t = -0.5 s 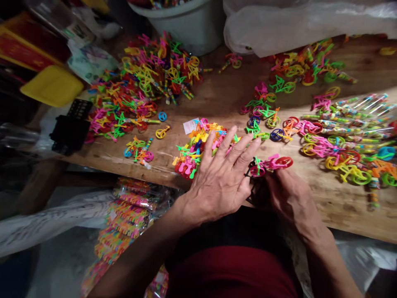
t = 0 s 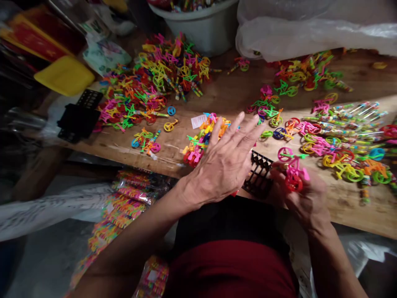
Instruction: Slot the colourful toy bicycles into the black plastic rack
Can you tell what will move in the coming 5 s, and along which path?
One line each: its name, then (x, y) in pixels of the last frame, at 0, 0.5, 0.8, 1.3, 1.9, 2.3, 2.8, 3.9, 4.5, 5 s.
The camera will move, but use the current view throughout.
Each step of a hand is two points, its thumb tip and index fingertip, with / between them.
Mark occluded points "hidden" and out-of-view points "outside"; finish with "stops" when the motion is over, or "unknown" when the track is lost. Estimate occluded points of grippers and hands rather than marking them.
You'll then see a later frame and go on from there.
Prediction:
pink toy bicycle with red wheel: (293, 170) (266, 153) (261, 158) (258, 153) hidden hidden hidden hidden (206, 131) (206, 131)
yellow toy bicycle with red wheel: (341, 168) (341, 168) (341, 168) (341, 168) (341, 168) (341, 168) (341, 168) (341, 168) (348, 165) (322, 127)
small patterned candy tube: hidden hidden hidden hidden hidden hidden hidden outside outside (368, 173)
bunch of pink and orange toy bicycles: (321, 147) (321, 147) (321, 147) (321, 147) (321, 147) (321, 147) (321, 147) (321, 147) (320, 141) (295, 117)
left hand: (250, 156)/(269, 127) (251, 147)/(263, 136) (251, 145)/(264, 133) (263, 147)/(272, 135) (256, 149)/(261, 138) (243, 141)/(250, 132) (248, 140)/(252, 126) (265, 137)/(277, 113) (342, 165)/(346, 160) (329, 128)/(333, 127)
right hand: (276, 176)/(274, 172) (259, 158)/(258, 164) (260, 162)/(256, 166) (257, 157)/(251, 158) (273, 146)/(264, 144) (267, 99)/(267, 100) (366, 138)/(356, 143) outside outside/(395, 183) (371, 183)/(367, 174)

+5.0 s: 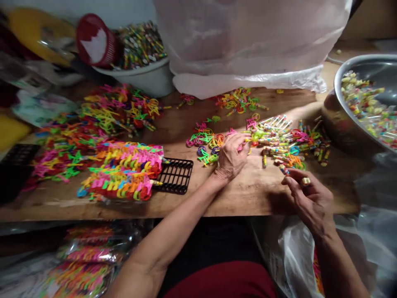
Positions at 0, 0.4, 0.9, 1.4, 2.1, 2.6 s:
yellow toy bicycle with red wheel: (247, 142) (230, 162) (233, 176) (236, 192) (232, 182) (232, 182)
green toy bicycle with blue wheel: (207, 156) (207, 156) (207, 156) (207, 156) (211, 158) (208, 172)
small patterned candy tube: (283, 170) (246, 153) (243, 175) (243, 192) (252, 188) hidden
small patterned candy tube: (305, 181) (270, 164) (271, 186) (270, 212) (269, 196) (240, 176)
left hand: (250, 143)/(254, 141) (234, 157)/(236, 159) (234, 178)/(237, 182) (239, 195)/(239, 197) (211, 165)/(211, 158) (203, 158)/(209, 159)
right hand: (286, 177)/(285, 170) (249, 161)/(247, 155) (247, 181)/(244, 176) (257, 203)/(243, 195) (259, 190)/(254, 181) (227, 182)/(231, 176)

